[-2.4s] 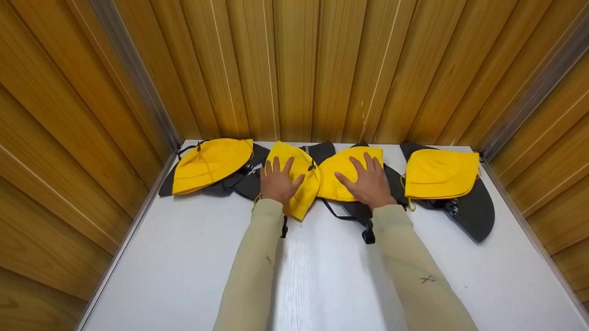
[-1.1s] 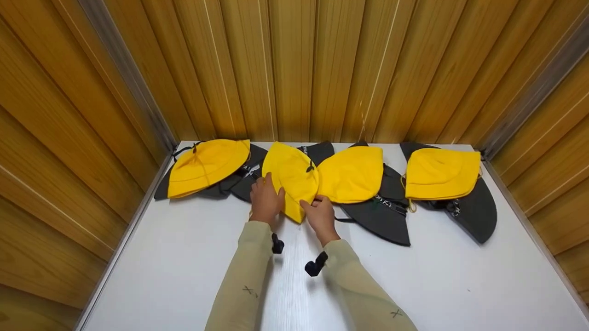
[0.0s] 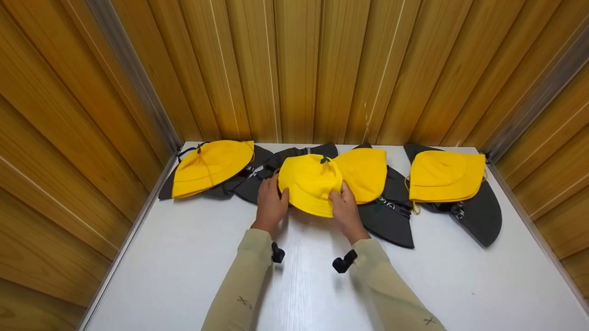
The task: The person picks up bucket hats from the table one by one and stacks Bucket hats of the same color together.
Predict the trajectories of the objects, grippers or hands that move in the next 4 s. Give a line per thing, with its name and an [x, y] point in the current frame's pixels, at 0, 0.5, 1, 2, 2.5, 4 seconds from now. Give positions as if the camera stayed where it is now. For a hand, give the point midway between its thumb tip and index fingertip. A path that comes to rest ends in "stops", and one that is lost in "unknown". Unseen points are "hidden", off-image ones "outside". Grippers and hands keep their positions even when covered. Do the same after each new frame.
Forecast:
yellow bucket hat: [310, 184] [329, 182] [341, 191] [318, 176] [289, 202] [281, 246]
left hand: [288, 184] [279, 172] [298, 174] [269, 168] [244, 195] [249, 240]
right hand: [335, 189] [366, 185] [387, 188] [373, 183] [339, 205] [321, 244]

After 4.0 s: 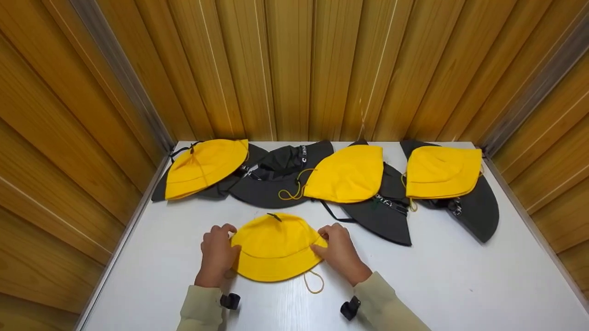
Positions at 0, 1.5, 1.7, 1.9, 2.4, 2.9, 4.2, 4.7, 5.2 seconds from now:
yellow bucket hat: [348, 175] [348, 175] [348, 175] [347, 173] [348, 173] [351, 169] [366, 199] [370, 207] [360, 191]
left hand: [244, 241] [304, 247] [304, 247] unknown
right hand: [318, 243] [383, 188] [381, 190] [379, 192] [377, 177] [379, 168] [385, 181] [379, 184] [401, 184]

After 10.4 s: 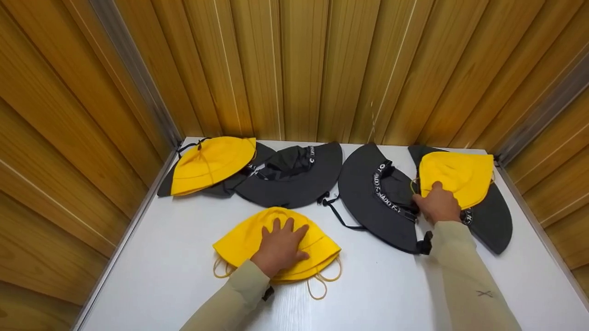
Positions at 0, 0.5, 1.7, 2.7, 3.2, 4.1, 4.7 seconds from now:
yellow bucket hat: [456, 178] [455, 178] [431, 138] [374, 168] [359, 161] [372, 153] [319, 172]
left hand: [313, 245] [309, 251] [308, 249] [332, 181] [345, 184] [305, 159] [256, 163]
right hand: [429, 195] [441, 193] [493, 150] [441, 177] [402, 191] [407, 175] [364, 187]

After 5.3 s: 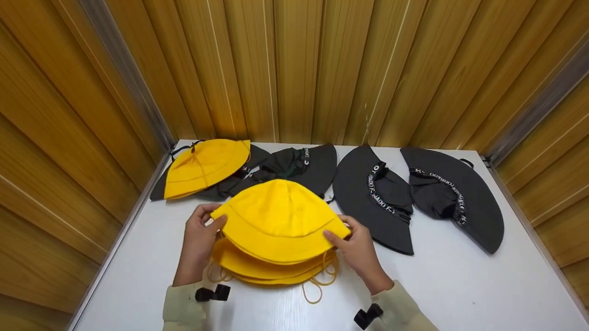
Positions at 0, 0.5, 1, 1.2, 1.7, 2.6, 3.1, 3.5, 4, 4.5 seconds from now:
yellow bucket hat: [280, 221] [274, 240] stops
yellow bucket hat: [206, 167] [206, 167] [206, 167] [206, 167] [206, 167] [208, 165] [210, 165] [211, 162] [215, 150] [232, 142]
left hand: [228, 212] [224, 235] [226, 240] [230, 237] [232, 210] [174, 188] [178, 188] [187, 177] [196, 160] [216, 150]
right hand: [332, 227] [327, 241] [321, 236] [293, 238] [275, 255] unknown

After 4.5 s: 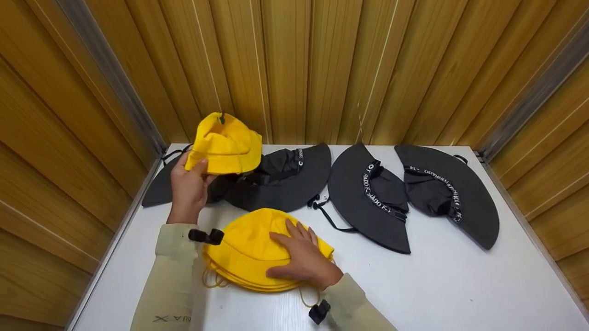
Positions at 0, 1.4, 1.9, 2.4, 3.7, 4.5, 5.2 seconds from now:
yellow bucket hat: [224, 145] [281, 197] [270, 228] [268, 243] [261, 248] stops
left hand: [208, 154] [233, 196] [221, 217] [222, 239] [281, 260] [291, 247] [291, 250]
right hand: [273, 254] [345, 194] [328, 220] [323, 234] [285, 261] [298, 241] [370, 206]

